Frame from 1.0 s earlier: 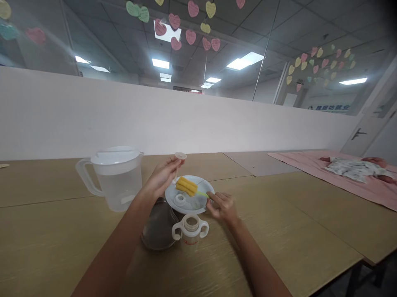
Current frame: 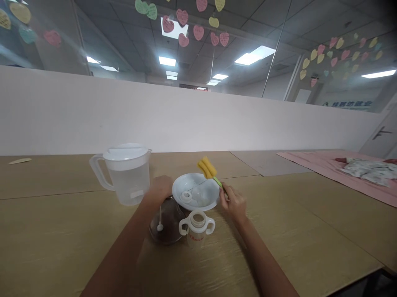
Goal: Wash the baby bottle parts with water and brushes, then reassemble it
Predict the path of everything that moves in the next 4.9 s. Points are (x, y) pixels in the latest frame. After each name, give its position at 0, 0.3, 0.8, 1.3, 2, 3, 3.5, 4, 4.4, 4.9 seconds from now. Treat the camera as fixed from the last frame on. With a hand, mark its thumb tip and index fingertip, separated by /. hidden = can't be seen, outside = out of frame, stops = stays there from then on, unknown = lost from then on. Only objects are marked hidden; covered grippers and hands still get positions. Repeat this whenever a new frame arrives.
yellow sponge brush with green handle: (212, 173) (217, 169) (216, 172) (211, 180) (209, 180) (208, 179) (210, 179) (212, 176) (209, 181) (202, 188)
clear dome bottle cap: (198, 196) (199, 198) (199, 174) (202, 174) (199, 172) (167, 204) stops
small clear silicone nipple: hidden hidden hidden hidden hidden hidden hidden (197, 168) (188, 167) (186, 174)
left hand: (179, 189)/(171, 189) (200, 195)/(204, 186) (198, 181)/(201, 167) (201, 165)/(207, 172) (198, 169)/(196, 161) (175, 198)/(177, 191) (199, 198)/(199, 201) (197, 173)/(191, 171) (189, 169)/(185, 168) (187, 176)/(183, 176)
right hand: (222, 190)/(220, 185) (228, 185)/(227, 179) (228, 186)/(226, 189) (223, 190)/(222, 193) (221, 190)/(221, 193) (222, 189)/(223, 195) (223, 190)/(223, 194) (224, 188)/(223, 193) (221, 191)/(222, 199) (218, 194)/(221, 200)

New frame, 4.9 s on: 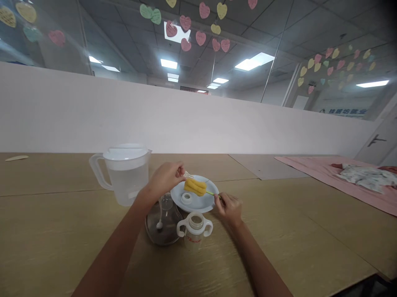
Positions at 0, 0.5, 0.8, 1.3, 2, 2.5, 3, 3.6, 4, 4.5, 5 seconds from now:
yellow sponge brush with green handle: (201, 190) (204, 188) (204, 188) (204, 188) (208, 184) (206, 187) (209, 189) (214, 190) (211, 191) stops
small clear silicone nipple: (185, 175) (168, 215) (165, 218) stops
white screw collar ring: (187, 198) (187, 198) (187, 198) (187, 198) (190, 186) (194, 174) (198, 182) (204, 185) (201, 187) stops
left hand: (186, 178)/(183, 177) (164, 211)/(171, 212) (165, 215)/(168, 217) (184, 187)/(180, 194) (193, 189)/(192, 189) (193, 174)/(193, 176) (199, 187)/(199, 174) (202, 192)/(207, 179) (202, 184)/(198, 187) (200, 182)/(192, 194) (198, 193)/(206, 182)
right hand: (216, 196)/(219, 202) (221, 194)/(223, 203) (221, 194)/(224, 204) (221, 193)/(223, 203) (224, 192)/(225, 202) (223, 193)/(224, 204) (224, 192)/(224, 203) (227, 193)/(225, 204) stops

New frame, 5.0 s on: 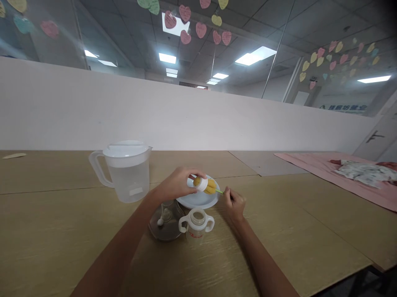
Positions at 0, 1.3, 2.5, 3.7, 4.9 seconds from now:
yellow sponge brush with green handle: (212, 188) (210, 185) (210, 186) (218, 178) (209, 152)
white screw collar ring: (202, 183) (166, 209) (168, 217) hidden (163, 217)
baby bottle with white handles: (197, 223) (197, 223) (197, 223) (201, 228) (184, 164)
left hand: (200, 190)/(208, 179) (176, 209)/(174, 200) (171, 211)/(174, 204) (207, 241)/(212, 210) (189, 171)/(185, 153)
right hand: (227, 190)/(227, 202) (229, 189)/(228, 199) (228, 189)/(228, 199) (234, 186)/(230, 195) (240, 159)/(239, 152)

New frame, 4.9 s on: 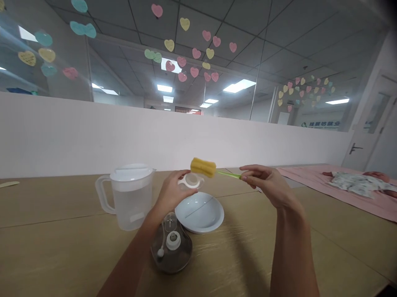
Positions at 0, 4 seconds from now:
baby bottle with white handles: (190, 183) (215, 251)
thin wire straw brush: (198, 207) (206, 191)
right hand: (241, 176)/(239, 170) (207, 188)/(203, 187)

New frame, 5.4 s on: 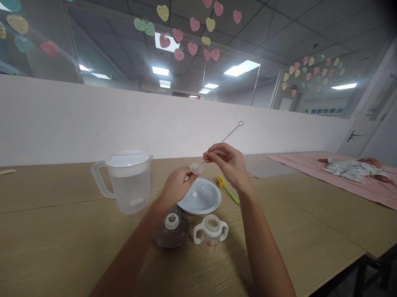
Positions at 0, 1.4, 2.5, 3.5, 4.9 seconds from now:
clear nipple with weighted straw: (196, 172) (206, 181) (200, 175) (197, 168) (202, 166)
thin wire straw brush: (221, 143) (224, 171) (209, 169) (205, 161) (293, 151)
left hand: (198, 174)/(200, 177) (206, 182)/(208, 188) (204, 177)/(204, 184) (201, 169)/(204, 174) (201, 170)/(204, 172)
right hand: (210, 154)/(210, 152) (242, 151)/(223, 173) (216, 148)/(208, 162) (200, 157)/(198, 158) (332, 138)/(312, 145)

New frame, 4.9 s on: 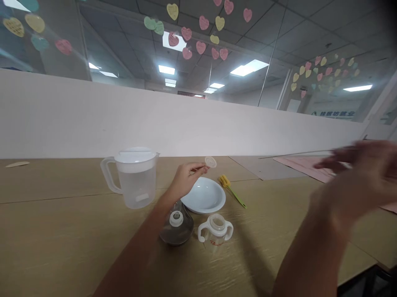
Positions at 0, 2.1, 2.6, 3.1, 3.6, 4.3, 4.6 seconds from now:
clear nipple with weighted straw: (208, 164) (210, 198) (205, 195) (214, 181) (212, 190) (222, 218) (222, 218)
white screw collar ring: (176, 218) (176, 218) (177, 219) (175, 216) (181, 202) (192, 178) (201, 175)
thin wire straw brush: (304, 153) (197, 195) stops
left hand: (207, 169)/(210, 171) (181, 214)/(180, 211) (177, 218)/(176, 214) (173, 213)/(175, 212) unknown
right hand: (346, 140)/(324, 147) (212, 198)/(209, 197) (201, 193)/(197, 194) (214, 182)/(212, 185) (213, 191)/(212, 193) (215, 201)/(211, 202) (201, 187)/(197, 169)

